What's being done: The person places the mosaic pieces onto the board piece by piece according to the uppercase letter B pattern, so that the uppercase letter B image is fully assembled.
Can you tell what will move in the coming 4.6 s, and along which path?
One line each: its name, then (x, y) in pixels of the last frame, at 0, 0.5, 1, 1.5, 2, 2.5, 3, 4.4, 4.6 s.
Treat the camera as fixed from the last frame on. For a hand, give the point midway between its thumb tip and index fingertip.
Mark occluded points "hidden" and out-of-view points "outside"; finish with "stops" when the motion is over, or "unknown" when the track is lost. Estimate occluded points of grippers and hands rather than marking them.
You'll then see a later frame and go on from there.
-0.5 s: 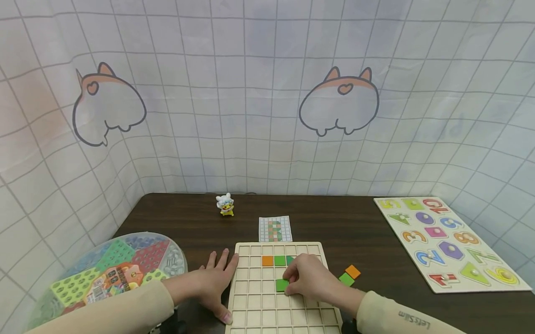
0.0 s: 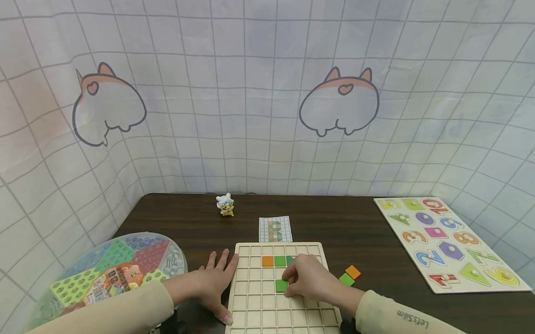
light green square tile: (346, 279) (346, 279) (346, 279) (346, 279) (346, 279) (345, 279) (330, 265) (270, 271) (268, 271)
right hand: (282, 285) (279, 284) (300, 266) (339, 256) (341, 274) (341, 277) (326, 262) (270, 270) (269, 270)

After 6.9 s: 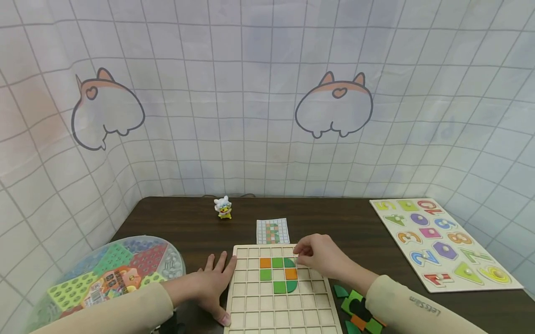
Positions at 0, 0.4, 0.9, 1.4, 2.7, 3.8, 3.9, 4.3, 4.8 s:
orange square tile: (349, 272) (349, 272) (349, 272) (350, 272) (319, 268) (275, 282) (273, 282) (267, 287) (266, 287)
right hand: (294, 255) (331, 258) (344, 269) (344, 270) (316, 266) (274, 282) (273, 282) (269, 284) (267, 286)

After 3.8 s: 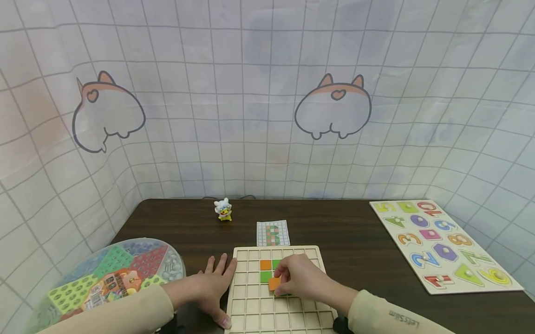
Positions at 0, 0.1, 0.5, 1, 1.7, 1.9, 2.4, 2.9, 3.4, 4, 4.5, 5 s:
orange square tile: (275, 284) (273, 284) (268, 289) stops
right hand: (274, 284) (273, 284) (269, 286) (267, 289) (266, 287) (266, 287) (266, 287) (285, 276) (331, 271) (350, 292) (349, 291) (347, 287)

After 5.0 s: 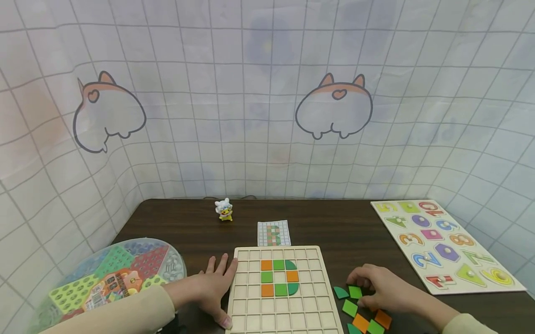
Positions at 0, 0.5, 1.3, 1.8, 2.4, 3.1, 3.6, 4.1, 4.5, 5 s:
light green square tile: (355, 292) (355, 289) (312, 287) (283, 299) (269, 304) stops
right hand: (348, 288) (350, 286) (311, 285) (287, 296) (271, 303) (270, 303) (268, 302) (267, 301) (267, 302) (278, 294)

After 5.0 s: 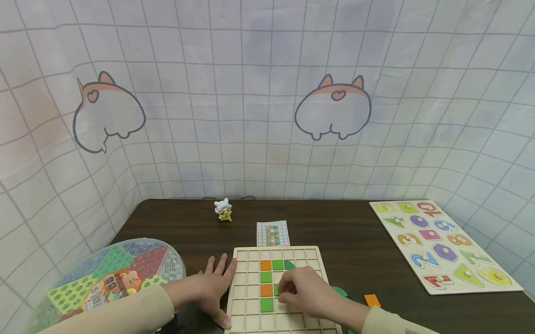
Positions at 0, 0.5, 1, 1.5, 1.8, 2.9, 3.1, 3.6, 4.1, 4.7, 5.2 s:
orange square tile: (372, 301) (372, 301) (372, 301) (367, 297) (364, 295) (327, 284) (313, 290) (290, 300) (283, 303) stops
right hand: (278, 294) (328, 277) (359, 287) (358, 288) (358, 288) (323, 282) (312, 287) (291, 296) (285, 303) (282, 305) (280, 302)

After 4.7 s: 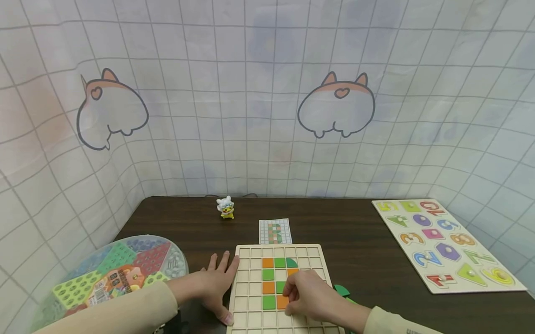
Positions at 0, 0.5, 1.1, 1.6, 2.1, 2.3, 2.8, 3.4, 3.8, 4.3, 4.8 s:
dark green quarter-circle tile: (342, 290) (342, 290) (342, 290) (342, 290) (342, 290) (341, 291) (342, 289) (332, 287) (308, 297) (298, 300) (297, 301)
right hand: (284, 302) (282, 300) (282, 299) (310, 281) (338, 281) (335, 287) (334, 287) (324, 286) (301, 296) (293, 301) (293, 300)

